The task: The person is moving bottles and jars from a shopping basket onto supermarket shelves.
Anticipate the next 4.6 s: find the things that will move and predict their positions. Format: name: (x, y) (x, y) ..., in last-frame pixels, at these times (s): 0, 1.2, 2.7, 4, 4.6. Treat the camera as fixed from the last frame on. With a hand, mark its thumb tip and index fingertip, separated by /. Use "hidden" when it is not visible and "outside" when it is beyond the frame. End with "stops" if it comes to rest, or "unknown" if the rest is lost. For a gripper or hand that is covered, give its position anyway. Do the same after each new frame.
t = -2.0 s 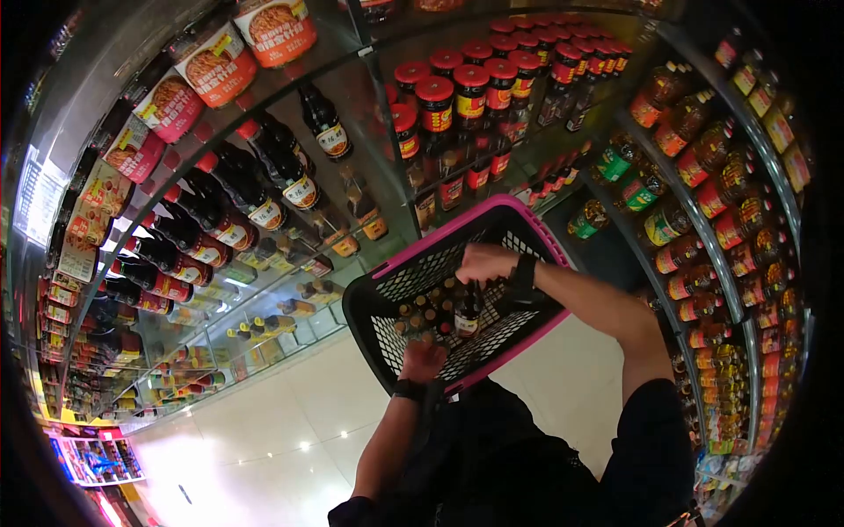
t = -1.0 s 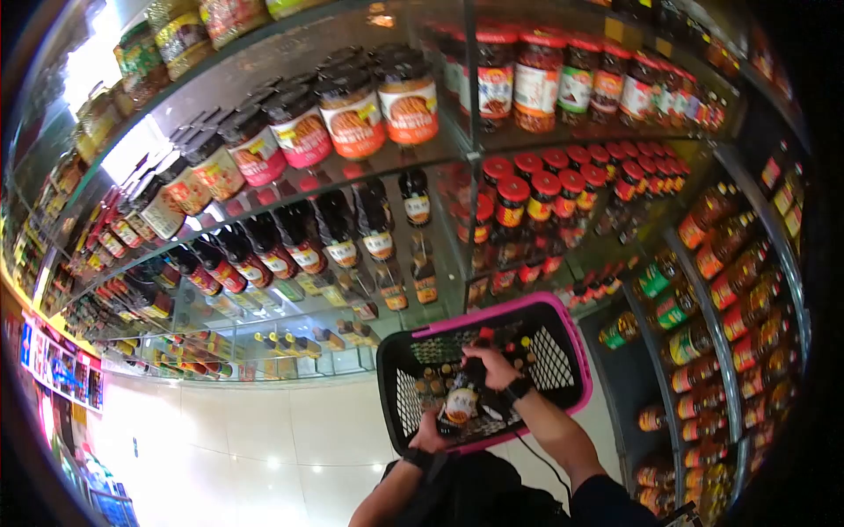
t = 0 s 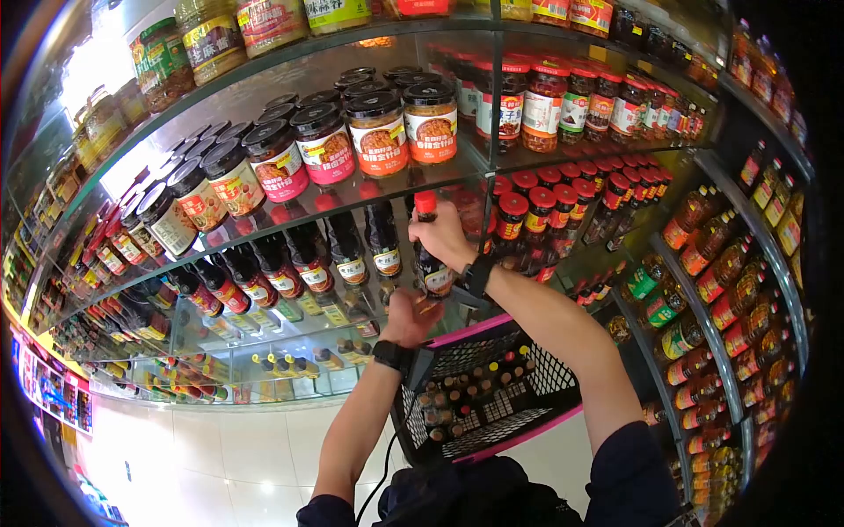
dark vinegar bottle with red cap and white label: (430, 250) (420, 233) (418, 224) stops
slim dark sauce bottle with pale green label: hidden hidden hidden (445, 417) (487, 375)
left hand: (411, 280)/(427, 279) (386, 255)/(407, 258) (405, 337)/(413, 337) (425, 424)/(430, 424) (439, 405)/(444, 412)
right hand: (413, 225)/(417, 224) (404, 199)/(407, 199) (470, 314)/(473, 299) (458, 415)/(460, 414) (499, 346)/(513, 353)

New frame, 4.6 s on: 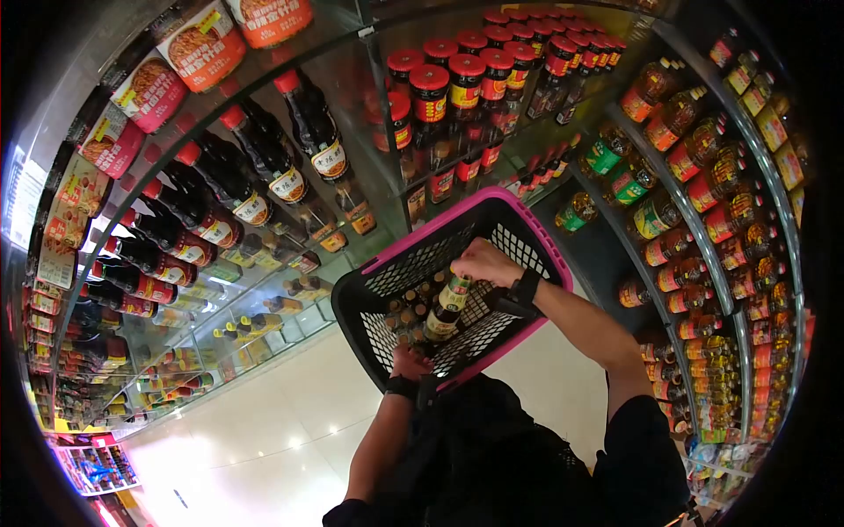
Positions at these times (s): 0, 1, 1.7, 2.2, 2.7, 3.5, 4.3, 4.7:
slim dark sauce bottle with pale green label: (450, 303) (451, 355) (446, 421) (367, 472) (295, 501) (200, 502) (143, 467) (120, 461)
left hand: (408, 337)/(415, 344) (401, 354)/(421, 348) (422, 438)/(394, 414) (334, 479)/(339, 475) (278, 500)/(281, 494) (211, 511)/(207, 505) (145, 470)/(146, 465) (125, 465)/(129, 461)
right hand: (456, 264)/(476, 270) (506, 308)/(504, 314) (502, 384)/(500, 398) (381, 430)/(388, 435) (297, 480)/(304, 486) (170, 476)/(174, 478) (128, 444)/(130, 449) (105, 445)/(108, 446)

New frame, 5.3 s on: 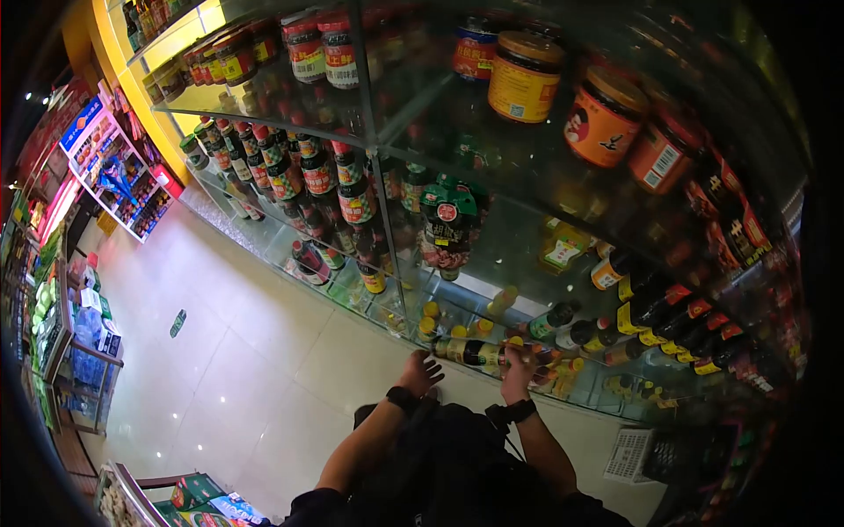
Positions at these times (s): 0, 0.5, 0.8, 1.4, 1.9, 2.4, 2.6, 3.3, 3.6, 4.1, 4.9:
slim dark sauce bottle with pale green label: (480, 353) (464, 305) (452, 301) hidden hidden hidden hidden hidden hidden hidden hidden
left hand: (427, 346)/(435, 347) (453, 315)/(452, 311) (445, 312)/(446, 301) (432, 293)/(439, 289) (429, 291)/(431, 276) (421, 322)/(424, 315) (424, 338)/(428, 340) (487, 401)/(493, 407) (543, 443)/(546, 448) (601, 488)/(599, 491) (679, 471)/(678, 475)
right hand: (509, 344)/(509, 341) (463, 304)/(468, 298) (445, 292)/(450, 286) (427, 268)/(431, 259) (426, 269)/(434, 260) (447, 315)/(450, 308) (449, 351)/(446, 348) (503, 444)/(500, 438) (557, 483)/(554, 478) (562, 522)/(562, 519) (664, 516)/(663, 514)

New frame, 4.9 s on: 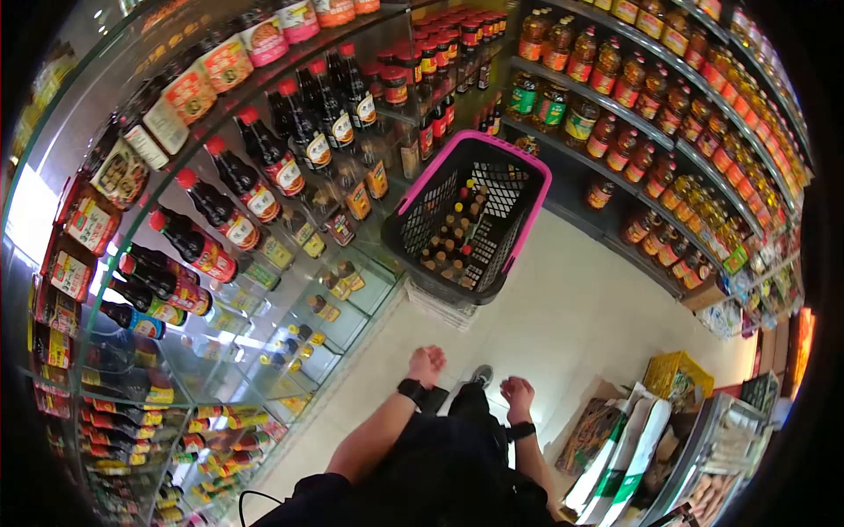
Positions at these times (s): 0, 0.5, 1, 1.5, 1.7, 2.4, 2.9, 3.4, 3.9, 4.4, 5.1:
square dark bottle with bright green label and gold cap: hidden hidden hidden hidden hidden (481, 185) (488, 160) (493, 145) (487, 133) (490, 152) (493, 217)
left hand: (426, 345)/(435, 344) (446, 269)/(450, 269) (466, 221)/(470, 220) (478, 215)/(482, 216) (480, 218)/(484, 219) (490, 218)/(493, 219) (487, 214)/(492, 214) (472, 178)/(485, 169) (471, 169)/(481, 158) (474, 184)/(484, 174) (487, 253)/(492, 239)
right hand: (515, 377)/(511, 375) (550, 248)/(545, 246) (541, 177)/(538, 177) (485, 180)/(478, 169) (481, 184)/(474, 176) (476, 189)/(475, 185) (488, 156)/(492, 155) (491, 102)/(493, 105) (481, 84)/(476, 89) (482, 110)/(477, 111) (475, 175)/(469, 175)

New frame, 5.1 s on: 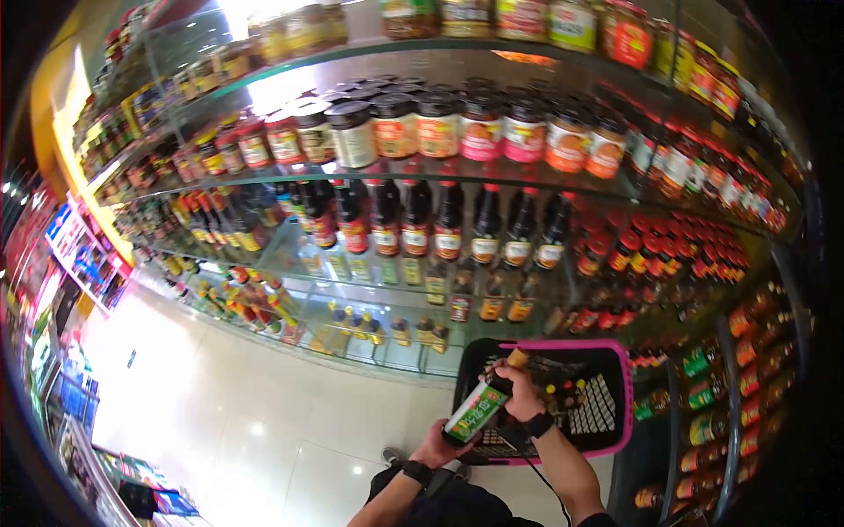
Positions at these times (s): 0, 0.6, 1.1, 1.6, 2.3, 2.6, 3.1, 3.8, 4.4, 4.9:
square dark bottle with bright green label and gold cap: (483, 404) (333, 385) (316, 363) (347, 317) (351, 269) (350, 269) (350, 266) hidden hidden hidden
left hand: (454, 417)/(472, 416) (322, 398)/(341, 398) (301, 375)/(315, 377) (328, 314)/(336, 315) (349, 273)/(353, 271) (347, 272)/(347, 271) (346, 266)/(351, 264) (337, 249)/(350, 252) (338, 246)/(351, 252) (325, 278)/(335, 283)
right hand: (501, 367)/(500, 363) (327, 346)/(329, 346) (316, 330)/(317, 333) (356, 303)/(361, 298) (345, 273)/(349, 259) (342, 267)/(346, 255) (342, 261)/(347, 251) (347, 246)/(359, 233) (353, 251)/(365, 239) (370, 273)/(375, 272)

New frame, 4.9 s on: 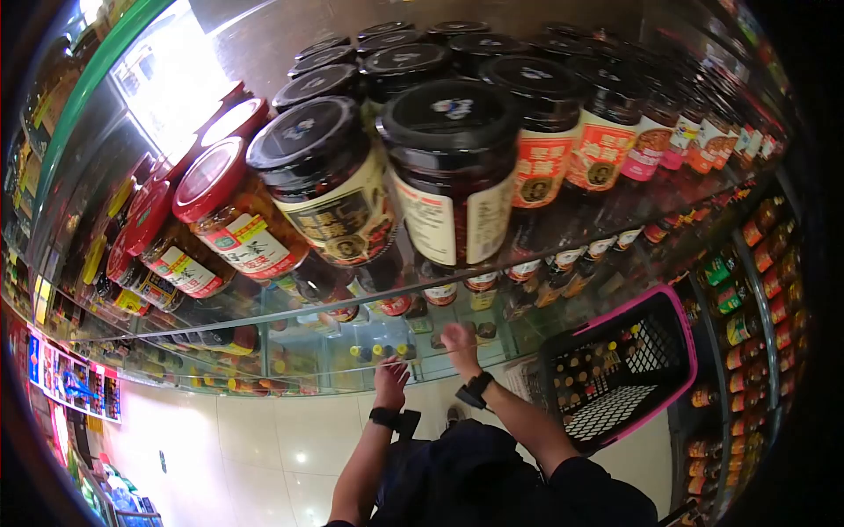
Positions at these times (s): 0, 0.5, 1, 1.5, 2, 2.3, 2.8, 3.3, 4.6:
square dark bottle with yellow label: hidden hidden hidden hidden hidden hidden (645, 342) (690, 343) (662, 377)
left hand: (383, 358)/(395, 355) (419, 431)/(425, 427) (485, 477)/(492, 472) (597, 409)/(601, 406) (628, 384)/(627, 383) (629, 381)/(629, 378) (630, 376)/(629, 373) (630, 384)/(629, 387) (627, 394)/(635, 381)
right hand: (441, 333)/(444, 327) (462, 416)/(460, 413) (548, 464)/(545, 465) (651, 399)/(648, 399) (651, 334)/(650, 326) (634, 330)/(633, 327) (645, 337)/(648, 338) (700, 323)/(698, 324) (687, 332)/(683, 334)

